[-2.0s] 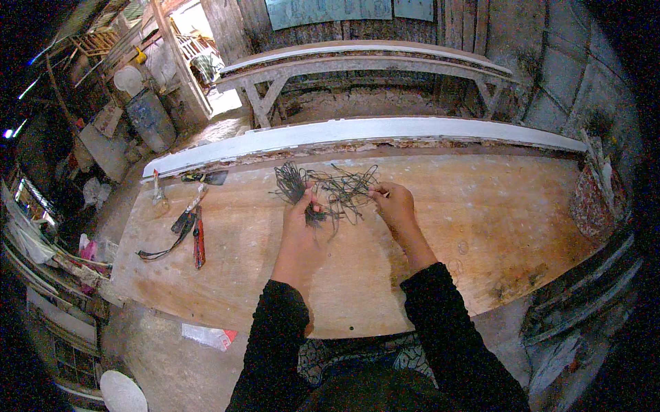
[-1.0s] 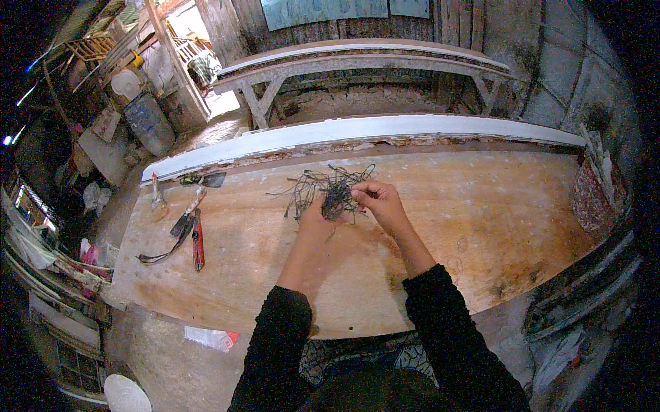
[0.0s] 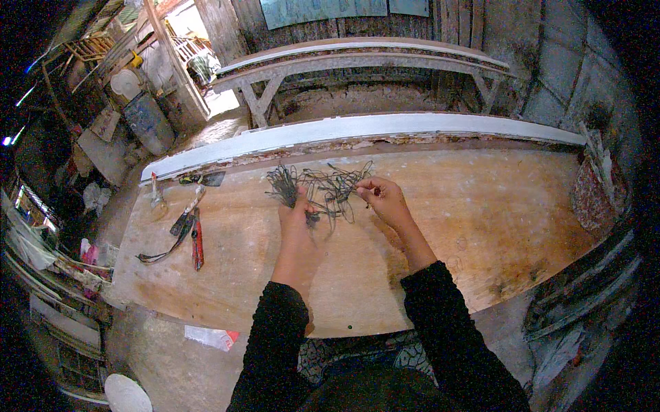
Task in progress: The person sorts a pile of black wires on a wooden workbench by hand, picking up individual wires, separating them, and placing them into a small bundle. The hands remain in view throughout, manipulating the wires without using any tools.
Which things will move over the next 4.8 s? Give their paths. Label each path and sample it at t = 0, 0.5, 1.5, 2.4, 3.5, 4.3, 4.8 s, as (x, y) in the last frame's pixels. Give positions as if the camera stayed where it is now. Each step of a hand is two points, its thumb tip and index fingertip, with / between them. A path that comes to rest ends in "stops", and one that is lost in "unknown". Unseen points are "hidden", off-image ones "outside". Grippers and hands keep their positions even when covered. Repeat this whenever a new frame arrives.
bundle of black wires: (290, 192) (325, 195) (303, 193) (302, 193) (257, 193) (309, 192) (271, 196)
black wire loop: (362, 193) (337, 198) hidden hidden hidden hidden hidden
left hand: (302, 187)/(303, 195) (345, 203)/(343, 196) (329, 199)/(321, 188) (315, 192)/(316, 190) (266, 188)/(267, 178) (325, 194)/(325, 194) (283, 190)/(287, 193)
right hand: (359, 192)/(357, 190) (340, 206)/(341, 206) (347, 210)/(348, 203) (332, 217)/(326, 209) (333, 228)/(336, 220) (331, 214)/(331, 211) (346, 227)/(347, 222)

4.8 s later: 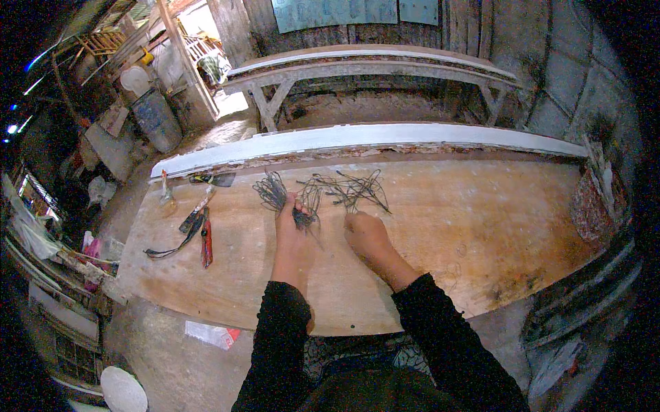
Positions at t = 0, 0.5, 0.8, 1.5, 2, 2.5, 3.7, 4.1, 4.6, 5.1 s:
bundle of black wires: (280, 199) (304, 197) (316, 197) (275, 196) (275, 170) (291, 194) (281, 193) (266, 192) (270, 192) (275, 191)
black wire loop: (351, 206) (340, 202) (332, 208) hidden hidden hidden hidden hidden hidden hidden
black wire loop: hidden hidden hidden (331, 184) (304, 178) (299, 185) (291, 184) hidden hidden hidden
black wire loop: hidden hidden hidden hidden hidden hidden hidden (313, 196) (303, 196) (300, 195)
left hand: (292, 194)/(296, 197) (320, 201)/(320, 201) (337, 206)/(333, 202) (282, 193)/(288, 186) (290, 175)/(295, 173) (304, 207)/(307, 201) (296, 199)/(297, 193) (277, 190)/(281, 184) (277, 191)/(287, 192) (286, 195)/(291, 191)
right hand: (351, 232)/(352, 227) (346, 215)/(348, 208) (338, 221)/(338, 214) (336, 183)/(338, 174) (321, 171)/(314, 167) (306, 179)/(297, 175) (301, 190)/(292, 184) (327, 206)/(320, 202) (315, 190)/(310, 187) (306, 185)/(300, 180)

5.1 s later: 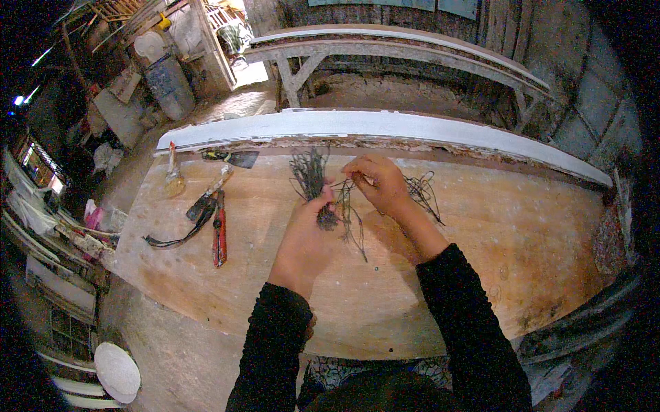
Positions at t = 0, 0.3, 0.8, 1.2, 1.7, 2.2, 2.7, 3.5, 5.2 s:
bundle of black wires: (312, 182) (293, 181) (292, 178) (336, 187) (316, 183) (322, 183) (329, 189) (306, 181) (318, 185)
black wire loop: hidden hidden hidden hidden hidden hidden hidden (348, 167) (327, 186)
left hand: (327, 190)/(331, 184) (305, 180)/(312, 177) (309, 179)/(307, 179) (347, 203)/(346, 195) (331, 190)/(332, 188) (340, 196)/(342, 193) (346, 196)/(347, 201) (328, 184)/(326, 185) (312, 190)/(333, 196)
right hand: (352, 180)/(346, 173) (362, 191)/(359, 186) (361, 185)/(358, 179) (357, 184)/(359, 177) (373, 169)/(372, 164) (357, 178)/(349, 166) (362, 164)/(359, 155) (360, 175)/(360, 169) (333, 209)/(325, 197)

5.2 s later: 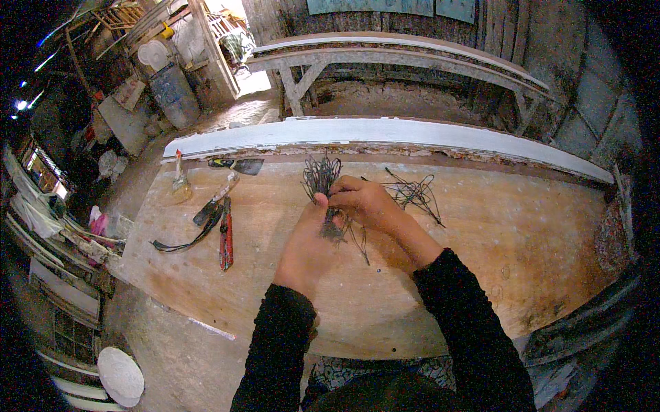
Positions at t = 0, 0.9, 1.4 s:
bundle of black wires: (323, 190) (306, 185) (335, 192)
black wire loop: (360, 240) (359, 240) (357, 209)
left hand: (318, 194)/(338, 200) (315, 188)/(322, 194) (355, 213)/(351, 206)
right hand: (338, 213)/(330, 201) (358, 210)/(356, 209) (353, 176)/(356, 176)

